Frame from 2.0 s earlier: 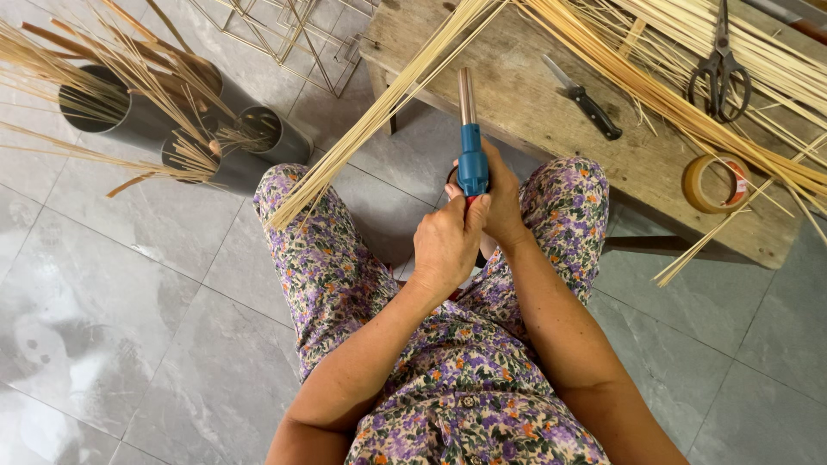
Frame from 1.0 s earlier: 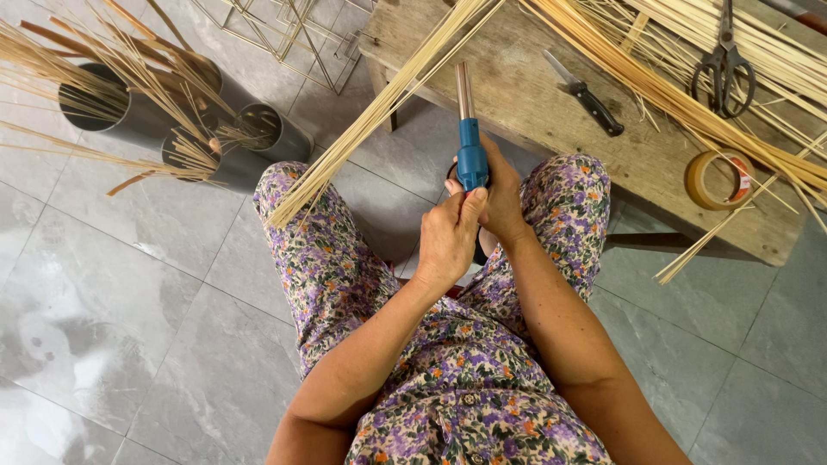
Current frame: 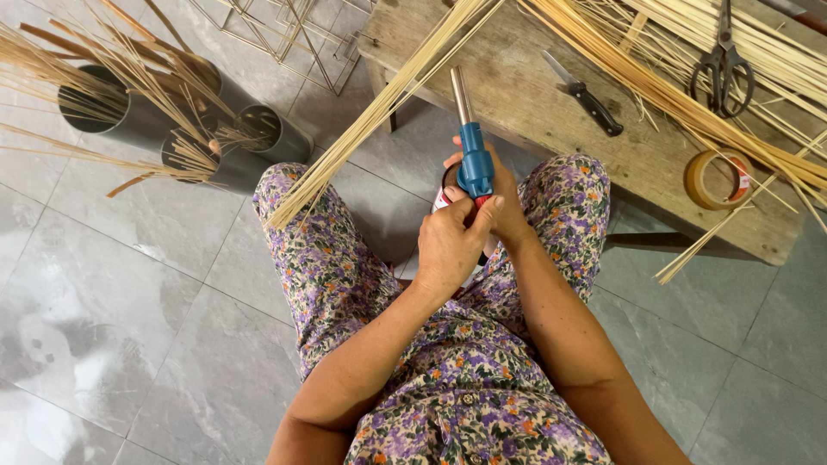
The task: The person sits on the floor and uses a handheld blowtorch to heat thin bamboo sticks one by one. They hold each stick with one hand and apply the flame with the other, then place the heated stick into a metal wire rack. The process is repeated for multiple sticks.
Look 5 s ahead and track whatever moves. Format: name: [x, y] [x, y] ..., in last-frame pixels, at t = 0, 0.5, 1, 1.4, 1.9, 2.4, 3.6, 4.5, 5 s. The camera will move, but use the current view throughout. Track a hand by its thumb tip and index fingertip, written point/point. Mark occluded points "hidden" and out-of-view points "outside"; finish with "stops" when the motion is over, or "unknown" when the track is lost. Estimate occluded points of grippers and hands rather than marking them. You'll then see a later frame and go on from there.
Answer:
left hand: [499, 202]/[481, 230] [504, 205]/[484, 229] [503, 207]/[489, 229] [492, 202]/[492, 228] [490, 199]/[497, 230] [492, 200]/[498, 231] [501, 204]/[501, 225] [493, 201]/[502, 228] [497, 206]/[476, 221]
right hand: [445, 188]/[459, 142] [451, 182]/[461, 160] [453, 180]/[464, 161] [450, 179]/[464, 156] [450, 179]/[465, 153] [449, 180]/[465, 154] [452, 180]/[462, 161] [450, 181]/[462, 154] [452, 176]/[463, 141]

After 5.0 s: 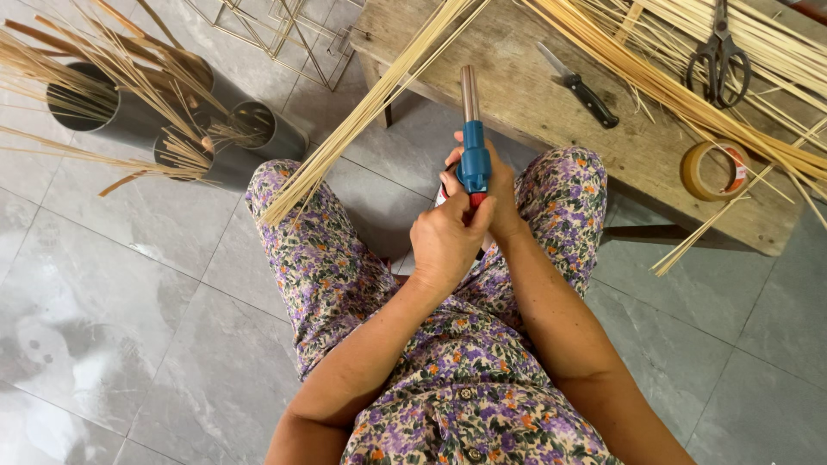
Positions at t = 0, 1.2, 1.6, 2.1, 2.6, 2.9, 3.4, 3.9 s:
blue blowtorch with red gas canister: [474, 165] [496, 71] [492, 89] [493, 118] [517, 117] [515, 106] [516, 95] [508, 92]
left hand: [492, 202]/[471, 218] [519, 130]/[471, 139] [503, 151]/[505, 164] [510, 196]/[507, 196] [500, 238]/[460, 153] [498, 227]/[463, 151] [502, 217]/[460, 144] [500, 203]/[452, 129]
right hand: [446, 172]/[457, 137] [447, 81]/[484, 13] [444, 111]/[455, 41] [458, 140]/[455, 95] [519, 159]/[466, 70] [550, 153]/[487, 68] [535, 123]/[501, 68] [517, 117]/[491, 79]

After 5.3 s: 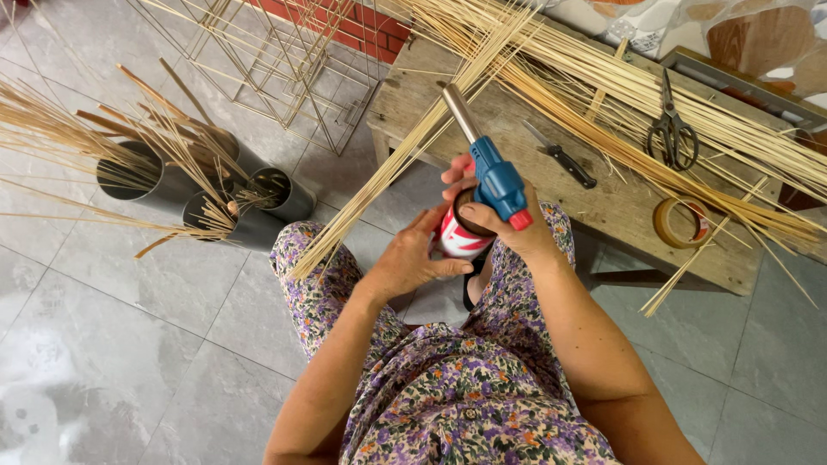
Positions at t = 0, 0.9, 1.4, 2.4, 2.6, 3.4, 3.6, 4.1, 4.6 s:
blue blowtorch with red gas canister: [492, 189] [486, 178] [485, 176] [481, 170] [482, 169] [485, 168] [478, 171] stops
left hand: [471, 272]/[451, 202] [499, 212]/[456, 185] [500, 211]/[466, 201] [499, 209]/[472, 223] [499, 207]/[473, 217] [491, 206]/[480, 221] [488, 209]/[469, 221] [500, 213]/[471, 228] [503, 216]/[473, 230]
right hand: [463, 210]/[462, 164] [471, 173]/[475, 145] [464, 172]/[468, 148] [449, 182]/[461, 149] [450, 175]/[462, 143] [453, 173]/[472, 143] [444, 178]/[465, 145] [448, 176]/[462, 156] [449, 179]/[460, 165]

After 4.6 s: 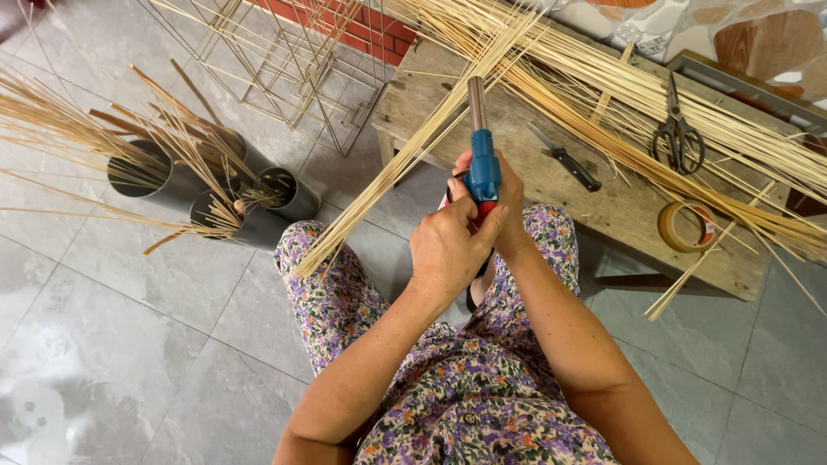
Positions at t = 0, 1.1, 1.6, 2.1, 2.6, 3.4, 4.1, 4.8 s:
blue blowtorch with red gas canister: [483, 173] [475, 190] stops
left hand: [506, 213]/[475, 226] [498, 223]/[470, 242] stops
right hand: [451, 176]/[463, 162] [446, 193]/[457, 173] [445, 196]/[454, 169] [442, 196]/[454, 165] [446, 195]/[454, 166] [450, 191]/[454, 163] [461, 186]/[456, 167] [447, 193]/[458, 164]

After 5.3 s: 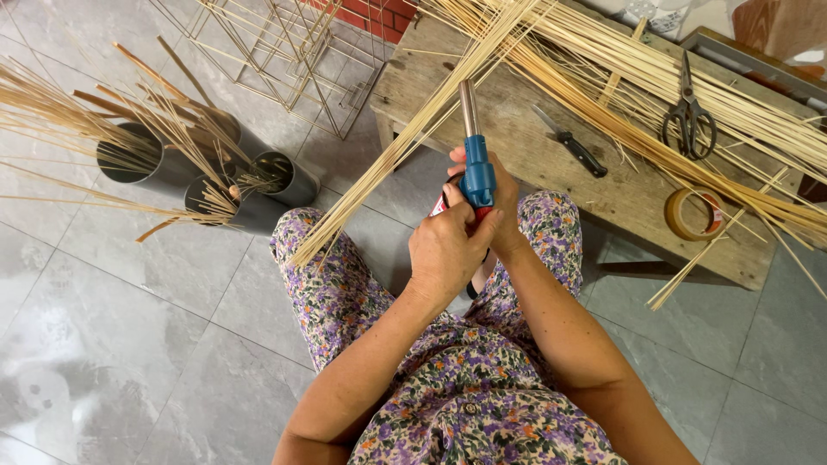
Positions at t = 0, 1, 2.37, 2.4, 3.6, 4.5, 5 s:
blue blowtorch with red gas canister: [478, 178] [479, 179] [486, 223] [486, 224] [487, 250] [508, 248] [545, 225]
single thin bamboo stick: hidden hidden hidden hidden [440, 136] [480, 146] [475, 145]
left hand: [501, 216]/[472, 234] [502, 217]/[476, 233] [394, 177]/[390, 167] [393, 176]/[388, 166] [370, 195]/[370, 192] [360, 225]/[360, 220] [349, 231]/[350, 224]
right hand: [446, 183]/[458, 153] [449, 184]/[458, 164] [457, 226]/[467, 198] [458, 226]/[467, 199] [460, 257]/[466, 226] [480, 254]/[485, 224] [514, 225]/[524, 196]

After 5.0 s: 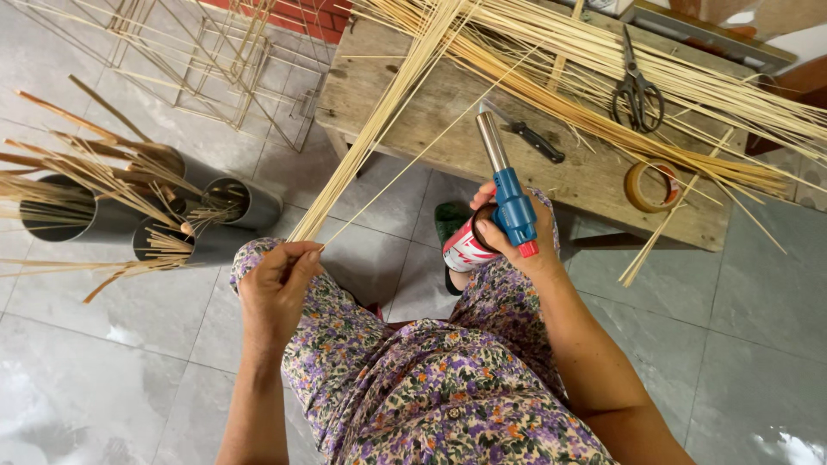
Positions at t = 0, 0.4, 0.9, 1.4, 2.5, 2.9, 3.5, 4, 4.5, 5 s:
blue blowtorch with red gas canister: [510, 217] [533, 190] [541, 181] [538, 181] [477, 241] [465, 246] [491, 229] [509, 220] [463, 232] [472, 222]
single thin bamboo stick: [429, 146] [430, 152] [431, 158] [419, 168] [306, 92] [289, 168] [280, 163] [278, 163] [284, 152] [294, 132]
left hand: [313, 253]/[313, 245] [311, 259]/[313, 252] [306, 267]/[308, 259] [301, 270]/[304, 262] [353, 120]/[350, 115] [371, 150]/[368, 146] [355, 148]/[353, 143] [346, 143]/[345, 141] [364, 135]/[361, 131] [367, 117]/[363, 113]
right hand: [480, 222]/[486, 190] [504, 196]/[513, 163] [510, 183]/[522, 153] [505, 185]/[517, 153] [450, 255]/[450, 218] [438, 260]/[436, 227] [464, 240]/[467, 207] [482, 226]/[489, 195] [437, 247]/[436, 213] [446, 235]/[445, 196]

